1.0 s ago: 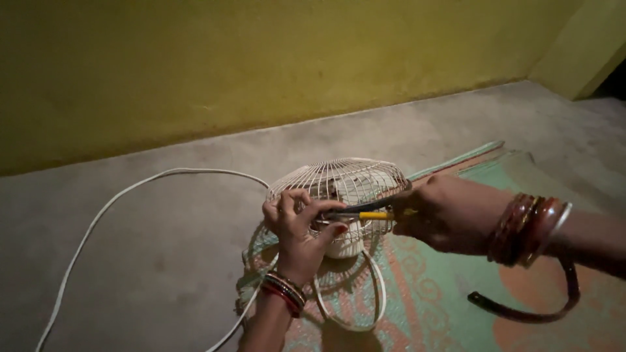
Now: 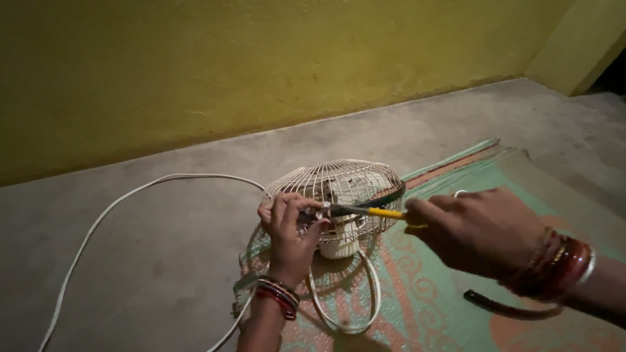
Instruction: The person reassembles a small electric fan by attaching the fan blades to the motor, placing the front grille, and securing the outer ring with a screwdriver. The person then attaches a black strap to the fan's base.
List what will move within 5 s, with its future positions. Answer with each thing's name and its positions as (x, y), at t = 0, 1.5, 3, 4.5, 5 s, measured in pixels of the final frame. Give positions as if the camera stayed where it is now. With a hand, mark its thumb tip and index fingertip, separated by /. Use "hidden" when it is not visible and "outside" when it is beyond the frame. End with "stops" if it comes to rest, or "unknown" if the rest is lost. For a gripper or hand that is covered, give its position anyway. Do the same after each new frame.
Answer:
small white electric fan: (335, 205) (345, 227) (331, 208) (362, 296) (358, 331)
yellow-handled screwdriver: (393, 214) (460, 338) outside stops
left hand: (329, 222)/(316, 206) (327, 237)/(322, 218) (271, 205)/(277, 210) (294, 232)/(304, 234) (327, 263)/(290, 221)
right hand: (414, 234)/(411, 215) outside (385, 158)/(378, 182) (452, 310)/(425, 305) outside/(426, 349)

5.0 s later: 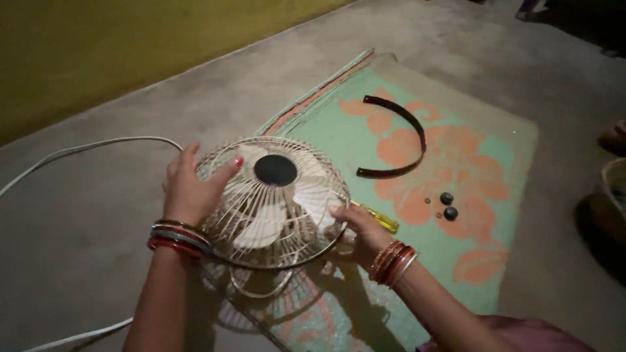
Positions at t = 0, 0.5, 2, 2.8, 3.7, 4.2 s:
curved black strap: (422, 139) (422, 139) (424, 130) (433, 128) (484, 82) (433, 92)
left hand: (237, 168)/(195, 146) (267, 187)/(223, 157) (368, 176)/(364, 165) (417, 139)/(410, 136) (379, 120)/(375, 120) (259, 171)/(278, 164)
right hand: (335, 209)/(331, 208) (327, 230)/(331, 215) (413, 191)/(413, 189) (418, 191)/(418, 190) (429, 176)/(417, 178) (440, 129)/(445, 101)

